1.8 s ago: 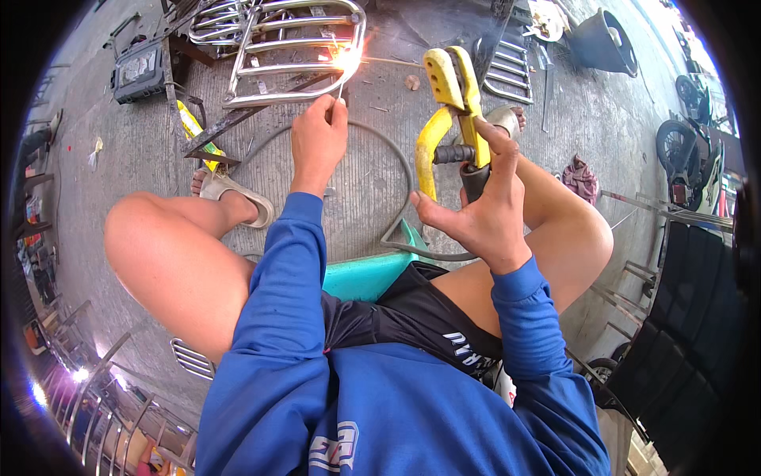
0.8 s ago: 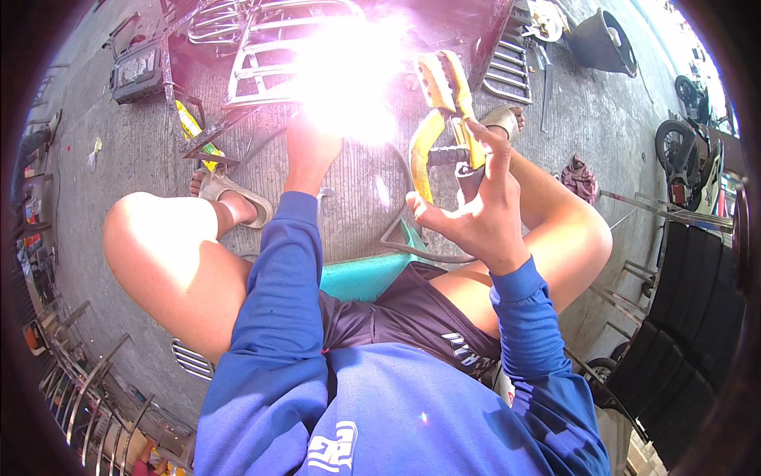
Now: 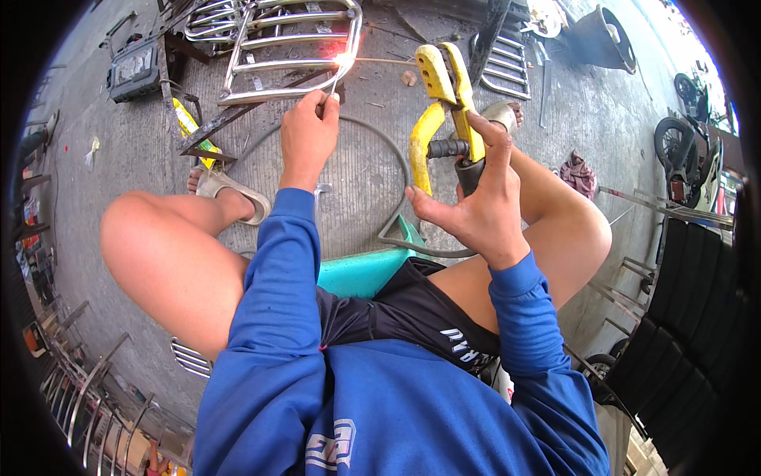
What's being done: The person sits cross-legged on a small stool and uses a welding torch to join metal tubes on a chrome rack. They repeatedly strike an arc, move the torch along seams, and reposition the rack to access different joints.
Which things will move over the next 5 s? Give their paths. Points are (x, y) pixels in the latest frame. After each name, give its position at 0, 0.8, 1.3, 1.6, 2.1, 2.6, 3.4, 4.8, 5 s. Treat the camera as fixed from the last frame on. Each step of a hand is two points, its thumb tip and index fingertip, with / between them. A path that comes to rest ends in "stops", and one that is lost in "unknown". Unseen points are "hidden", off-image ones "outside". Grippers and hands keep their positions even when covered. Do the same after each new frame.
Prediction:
yellow welding electrode holder: (453, 124) (446, 122) (431, 109) (453, 115) (454, 121) (447, 120) (447, 120) (439, 117) (437, 117)
short thin metal filler rod: (333, 87) (321, 87) (315, 87) (320, 85) (330, 81) (333, 87) hidden (313, 78) (313, 77)
left hand: (335, 95)/(325, 110) (331, 97)/(324, 93) (314, 97)/(305, 103) (328, 97)/(317, 99) (331, 97)/(323, 99) (333, 101)/(325, 99) (336, 103)/(322, 93) (312, 92)/(305, 92) (311, 92)/(302, 92)
right hand: (415, 191)/(471, 113) (409, 193)/(461, 112) (395, 193)/(443, 110) (414, 191)/(473, 116) (410, 189)/(470, 115) (410, 190)/(463, 119) (408, 190)/(460, 118) (403, 185)/(453, 113) (402, 185)/(452, 113)

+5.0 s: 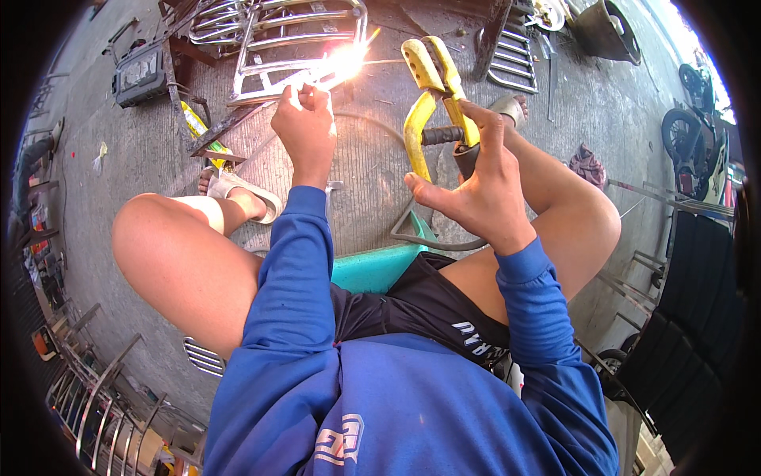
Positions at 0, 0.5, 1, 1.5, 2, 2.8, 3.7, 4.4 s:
yellow welding electrode holder: (447, 112) (449, 105) (445, 105) (443, 106) (562, 89) (569, 101) (589, 100) (593, 103)
short thin metal filler rod: (321, 76) (318, 64) (313, 65) (313, 64) (360, 86) (348, 123) (423, 113) (424, 106)
left hand: (320, 91)/(311, 91) (315, 86)/(310, 88) (309, 83)/(305, 88) (304, 85)/(300, 88) (347, 103)/(348, 119) (330, 120)/(334, 143) (420, 124)/(419, 130) (421, 116)/(419, 124)
right hand: (414, 180)/(461, 108) (415, 174)/(466, 100) (416, 175)/(462, 100) (412, 175)/(458, 102) (567, 92)/(542, 86) (600, 87)/(554, 99) (614, 111)/(578, 97) (614, 117)/(582, 103)

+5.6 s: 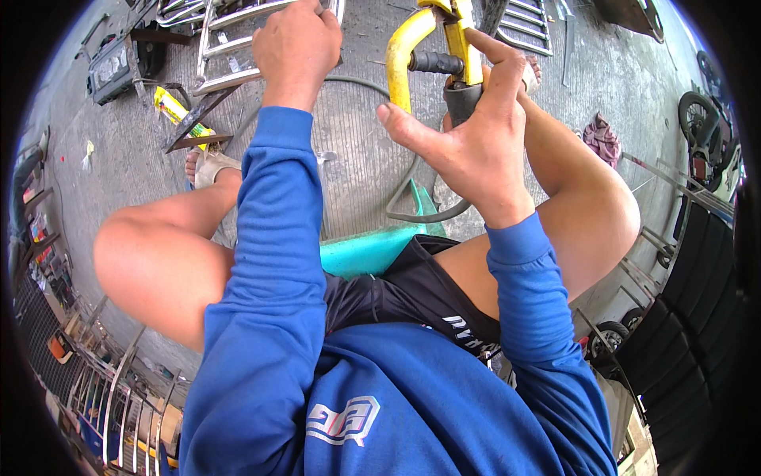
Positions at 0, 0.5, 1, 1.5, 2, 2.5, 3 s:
yellow welding electrode holder: (445, 38) (435, 36) (443, 43) (606, 72) (635, 120) (608, 91) (479, 45)
left hand: (325, 14)/(315, 23) (326, 16)/(312, 23) (334, 21)/(318, 32) (455, 163)/(435, 169) (316, 18)/(300, 11) (323, 16)/(311, 0) (326, 21)/(310, 6)
right hand: (388, 114)/(475, 36) (380, 117)/(462, 35) (383, 114)/(461, 32) (563, 81)/(621, 77) (618, 129)/(639, 108) (572, 110)/(618, 84) (421, 105)/(506, 35)

